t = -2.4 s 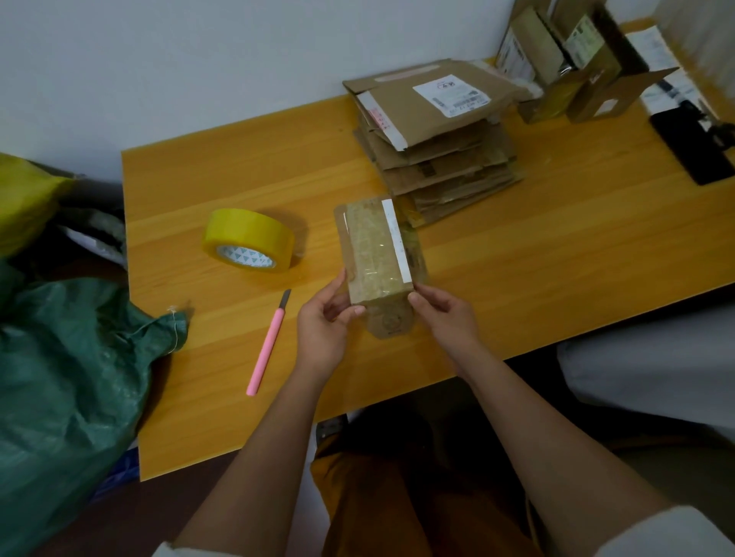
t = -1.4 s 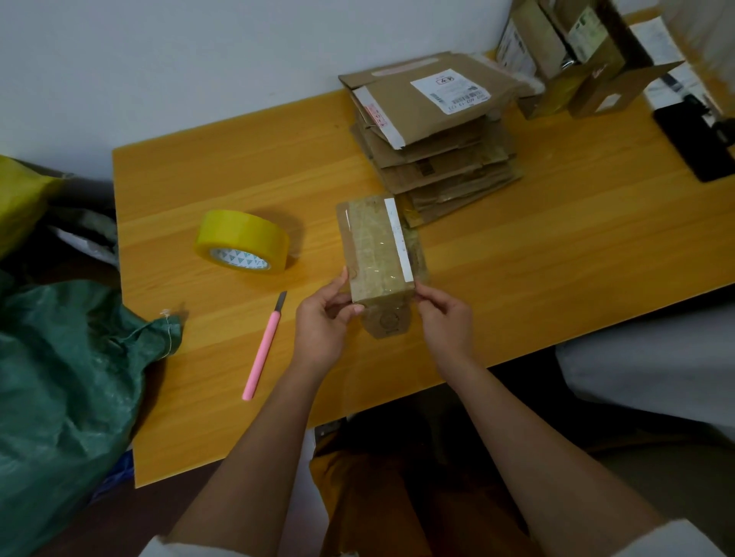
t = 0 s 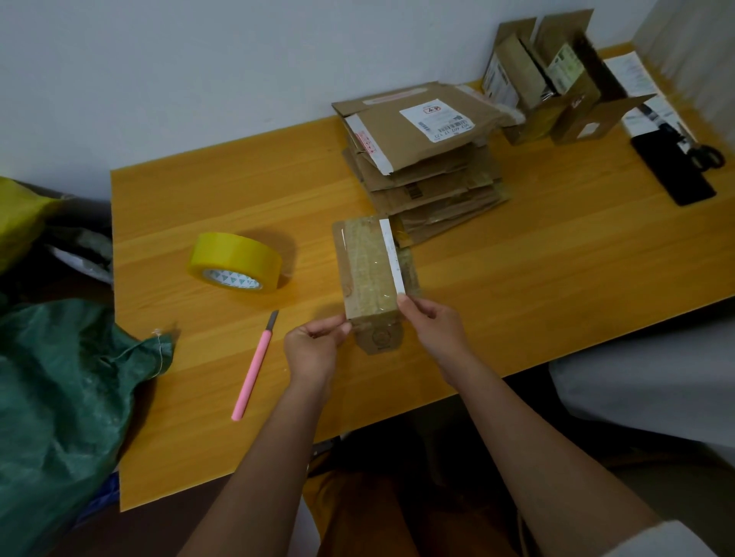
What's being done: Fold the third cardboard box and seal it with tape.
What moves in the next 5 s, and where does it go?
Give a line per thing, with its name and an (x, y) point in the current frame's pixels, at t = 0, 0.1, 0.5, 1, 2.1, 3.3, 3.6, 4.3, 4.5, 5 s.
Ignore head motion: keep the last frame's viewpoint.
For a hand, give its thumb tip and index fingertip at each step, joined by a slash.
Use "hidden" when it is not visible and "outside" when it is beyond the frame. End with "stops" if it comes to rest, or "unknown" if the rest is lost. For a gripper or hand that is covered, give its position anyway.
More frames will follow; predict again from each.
small taped cardboard box: (373, 276) (373, 276) (372, 275) (365, 307) (368, 303) (362, 303) (355, 293) (357, 275) stops
left hand: (350, 325)/(345, 318) (346, 325)/(346, 317) (347, 319)/(341, 308) (349, 321)/(315, 317) (375, 321)/(338, 275) (356, 310)/(327, 263) (345, 303)/(321, 263) (238, 279)/(229, 269) (209, 267)/(207, 234) (241, 278)/(255, 235)
right hand: (402, 293)/(399, 293) (402, 293)/(399, 291) (400, 291)/(397, 292) (371, 357)/(371, 359) (395, 315)/(404, 280) (379, 284)/(391, 234) (365, 319)/(385, 263) (368, 259)/(364, 231) (299, 254)/(287, 245) (285, 306)/(289, 289)

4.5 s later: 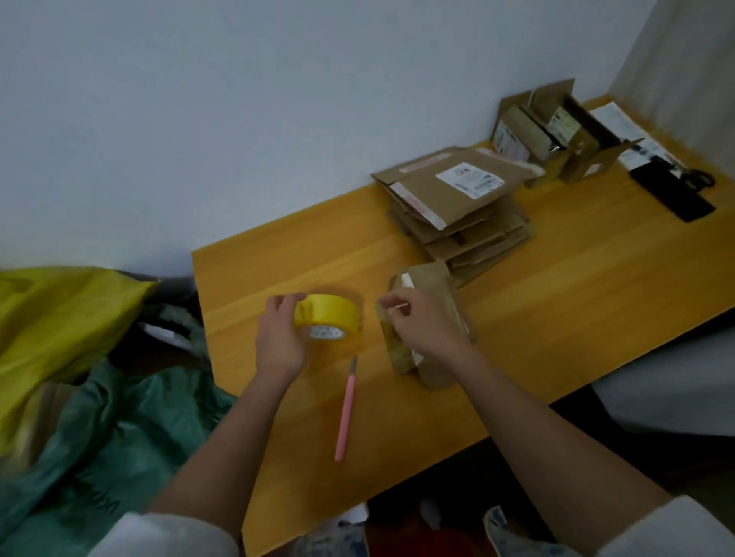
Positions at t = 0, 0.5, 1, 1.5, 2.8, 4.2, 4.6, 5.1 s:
yellow tape roll: (325, 317) (327, 324) (314, 325) (305, 329) (357, 360) (366, 362) (364, 364) (357, 373)
left hand: (308, 325)/(303, 297) (333, 331)/(339, 293) (306, 336)/(315, 300) (295, 345)/(303, 310) (352, 379)/(365, 327) (402, 366)/(442, 321) (398, 372)/(438, 327) (381, 375)/(424, 334)
right hand: (393, 305)/(379, 299) (370, 351)/(367, 336) (359, 340)/(353, 313) (358, 337)/(351, 323) (449, 318)/(459, 290) (489, 324)/(486, 335) (477, 329)/(475, 341) (460, 332)/(477, 335)

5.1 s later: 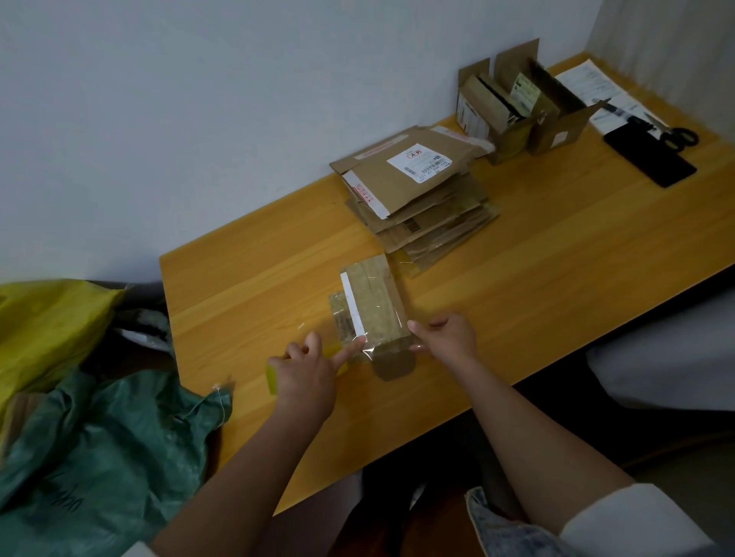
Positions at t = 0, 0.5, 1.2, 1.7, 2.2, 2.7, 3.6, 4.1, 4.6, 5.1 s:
small taped cardboard box: (372, 308) (372, 308) (372, 308) (372, 308) (354, 306) (351, 302) stops
yellow tape roll: (302, 370) (302, 371) (304, 367) (305, 364) (314, 355) (304, 355) (293, 357) (293, 355) (291, 357) (282, 359)
pink utility knife: (293, 416) (293, 416) (293, 416) (293, 416) (293, 416) (293, 416) (293, 416) (286, 407) (358, 409) (332, 362)
left hand: (324, 371)/(364, 328) (325, 371)/(365, 329) (322, 374)/(364, 330) (319, 371)/(361, 326) (328, 377)/(335, 326) (312, 346)/(307, 341) (301, 346)/(299, 334) (299, 345)/(293, 340) (297, 344)/(304, 324) (300, 343)/(311, 335)
right hand: (408, 322)/(428, 324) (411, 337)/(403, 325) (415, 354)/(410, 324) (412, 327)/(416, 312) (373, 337)/(372, 315) (345, 339)/(356, 319) (351, 359)/(351, 344) (304, 426)/(303, 406) (382, 445)/(359, 407) (359, 412)/(335, 366)

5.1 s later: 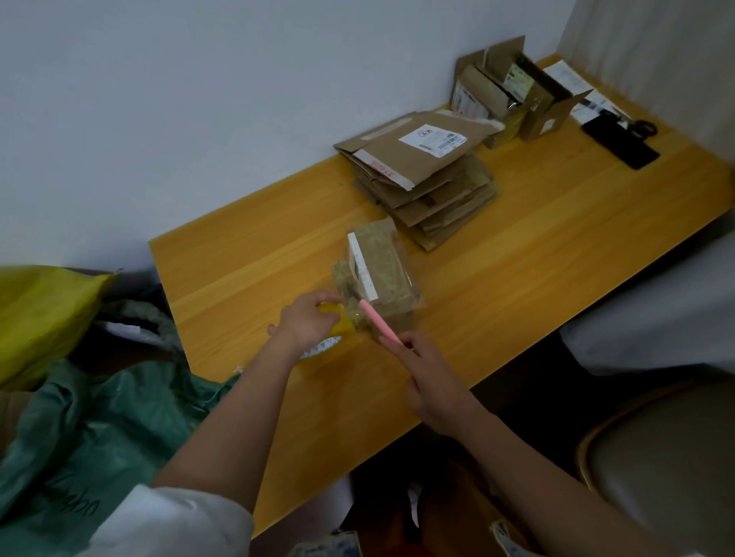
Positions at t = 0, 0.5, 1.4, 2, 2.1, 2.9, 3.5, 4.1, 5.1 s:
small taped cardboard box: (379, 272) (379, 272) (374, 271) (378, 270) (378, 270) (378, 270) (378, 270) (378, 270) (363, 281)
yellow tape roll: (320, 330) (318, 328) (323, 325) (327, 325) (329, 327) (331, 328) (333, 329) (333, 331) (310, 342)
pink utility knife: (381, 324) (388, 300) (394, 293) (417, 306) (404, 319) (398, 371) (407, 385) (404, 375) (395, 358)
left hand: (335, 314)/(351, 302) (338, 304)/(339, 299) (361, 326)/(354, 308) (365, 312)/(357, 293) (360, 300)/(356, 294) (352, 296)/(353, 305) (355, 300)/(355, 308) (352, 302)/(354, 306) (335, 322)/(338, 328)
right hand: (408, 373)/(381, 330) (395, 316)/(389, 299) (392, 328)/(380, 288) (402, 312)/(399, 309) (395, 320)/(390, 297) (385, 361)/(390, 357) (394, 370)/(396, 365) (414, 368)/(405, 354) (389, 345)/(366, 296)

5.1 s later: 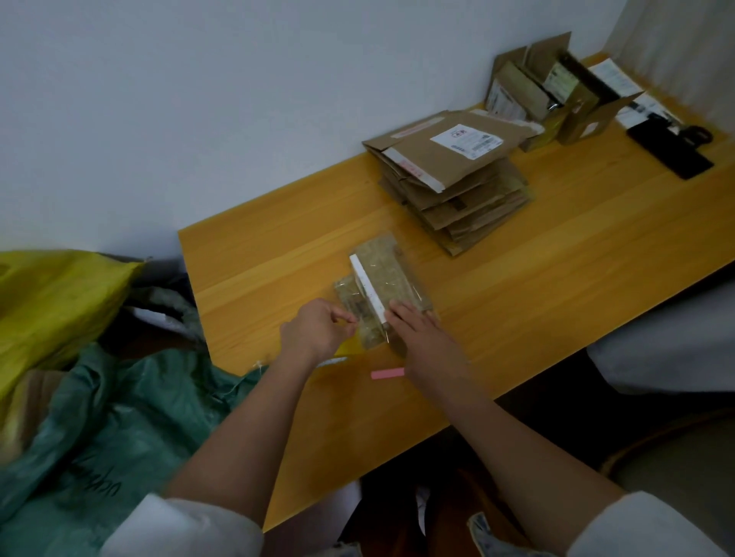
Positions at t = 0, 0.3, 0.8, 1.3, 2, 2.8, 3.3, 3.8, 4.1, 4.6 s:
small taped cardboard box: (386, 285) (392, 283) (393, 280) (393, 280) (393, 280) (393, 280) (393, 280) (409, 280) stops
yellow tape roll: (328, 342) (275, 356) (286, 374) (306, 360) (288, 323) (299, 328) (291, 329) stops
left hand: (355, 324)/(359, 332) (302, 336)/(306, 342) (306, 350)/(308, 349) (309, 383)/(296, 330) (291, 339)/(305, 298) (312, 335)/(315, 285) (354, 309)/(363, 282) (401, 307)/(404, 301) (395, 308)/(405, 309) (423, 313)/(395, 303)
right hand: (408, 352)/(388, 300) (408, 340)/(394, 296) (310, 361)/(318, 355) (340, 344)/(345, 352) (338, 335)/(343, 350) (344, 350)/(360, 362) (431, 290)/(428, 293) (448, 297)/(442, 278) (452, 292)/(437, 280) (425, 308)/(434, 283)

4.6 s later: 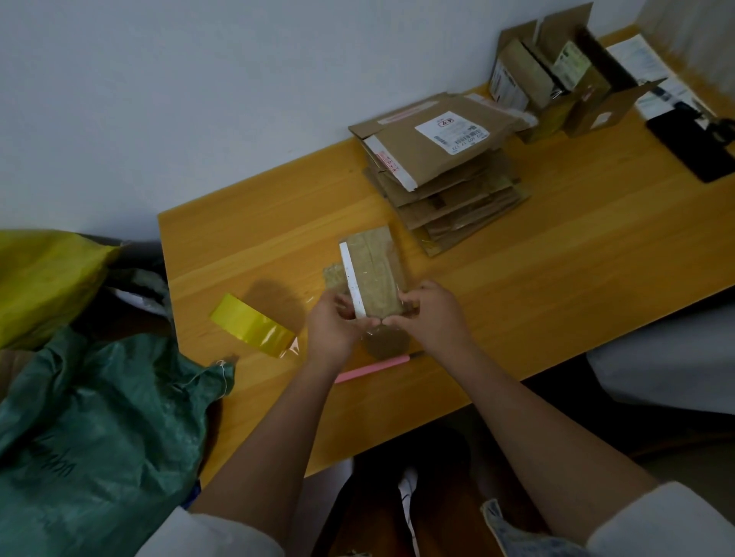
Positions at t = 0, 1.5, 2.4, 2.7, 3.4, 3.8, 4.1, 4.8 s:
left hand: (380, 321)/(353, 309) (336, 340)/(346, 301) (377, 341)/(355, 307) (353, 331)/(357, 323) (374, 314)/(348, 310) (365, 310)/(357, 311) (361, 309)/(355, 307) (355, 302)/(346, 301)
right hand: (383, 316)/(398, 289) (427, 326)/(427, 306) (391, 295)/(398, 310) (391, 296)/(395, 306) (388, 295)/(392, 301) (375, 304)/(391, 303) (396, 295)/(406, 292) (385, 281)/(398, 302)

